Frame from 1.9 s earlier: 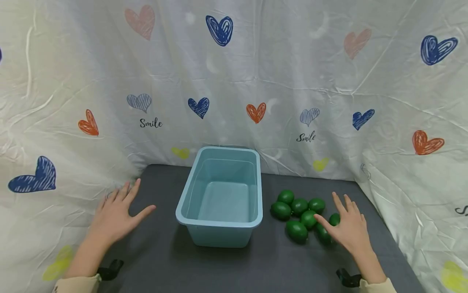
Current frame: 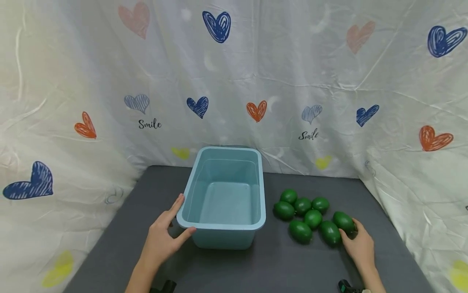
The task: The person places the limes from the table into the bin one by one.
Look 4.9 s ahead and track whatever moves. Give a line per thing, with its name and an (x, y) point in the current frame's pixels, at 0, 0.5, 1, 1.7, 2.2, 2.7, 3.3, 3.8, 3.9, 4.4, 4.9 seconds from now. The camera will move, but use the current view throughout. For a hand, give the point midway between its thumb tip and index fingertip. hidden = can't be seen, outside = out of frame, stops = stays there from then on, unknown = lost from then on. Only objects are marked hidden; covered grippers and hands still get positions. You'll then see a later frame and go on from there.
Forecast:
green lime: (344, 221) (342, 221) (346, 216) (351, 195) (338, 190) (323, 188) (299, 189) (278, 186) (273, 185) (257, 182) (235, 220)
right hand: (329, 221) (328, 221) (331, 215) (335, 195) (323, 191) (308, 189) (285, 190) (265, 186) (261, 185) (245, 183) (239, 182)

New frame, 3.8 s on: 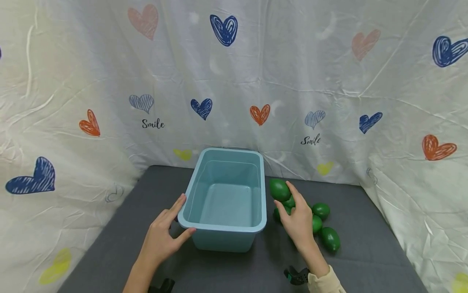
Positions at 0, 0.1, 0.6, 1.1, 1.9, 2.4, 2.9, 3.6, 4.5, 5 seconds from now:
green lime: (280, 190) (276, 188) (260, 184) (234, 223) stops
right hand: (266, 190) (262, 189) (246, 186) (240, 185) (263, 188) (280, 197) (290, 207) (301, 224) (287, 233) (286, 232)

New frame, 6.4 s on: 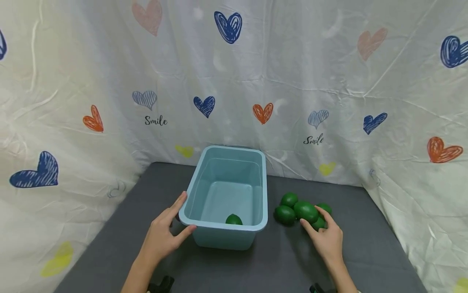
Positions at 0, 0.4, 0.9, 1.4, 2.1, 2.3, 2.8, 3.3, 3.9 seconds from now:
green lime: (306, 212) (308, 201) (307, 191) (304, 185) (289, 181) (285, 180) (270, 182) (258, 184) (257, 186)
right hand: (291, 209) (293, 200) (292, 190) (289, 186) (275, 181) (270, 181) (256, 182) (245, 184) (243, 186)

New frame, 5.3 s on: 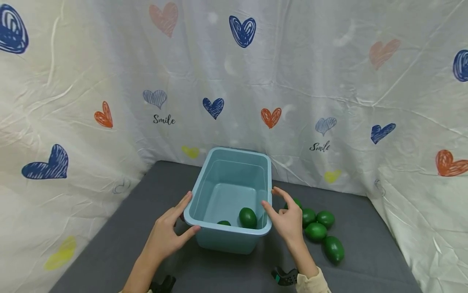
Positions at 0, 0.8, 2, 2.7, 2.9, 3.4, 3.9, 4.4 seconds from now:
right hand: (253, 192) (278, 201) (313, 222) (322, 235) (319, 236) (316, 242) (316, 239) (318, 233)

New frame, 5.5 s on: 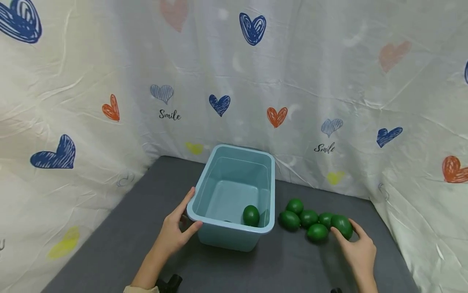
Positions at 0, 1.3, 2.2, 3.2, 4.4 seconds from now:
green lime: (341, 227) (314, 209) (288, 196) (264, 189) (237, 212)
right hand: (324, 220) (296, 202) (271, 190) (248, 184) (252, 187)

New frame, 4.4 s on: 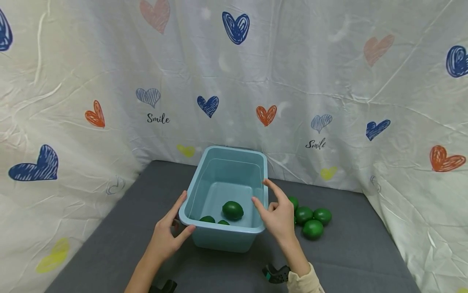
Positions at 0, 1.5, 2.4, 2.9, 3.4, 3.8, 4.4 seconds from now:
green lime: (313, 230) (313, 230) (313, 228) (312, 227) (314, 224) (316, 215) (311, 205)
right hand: (244, 187) (291, 215) (298, 222) (297, 222) (297, 219) (299, 210) (294, 201)

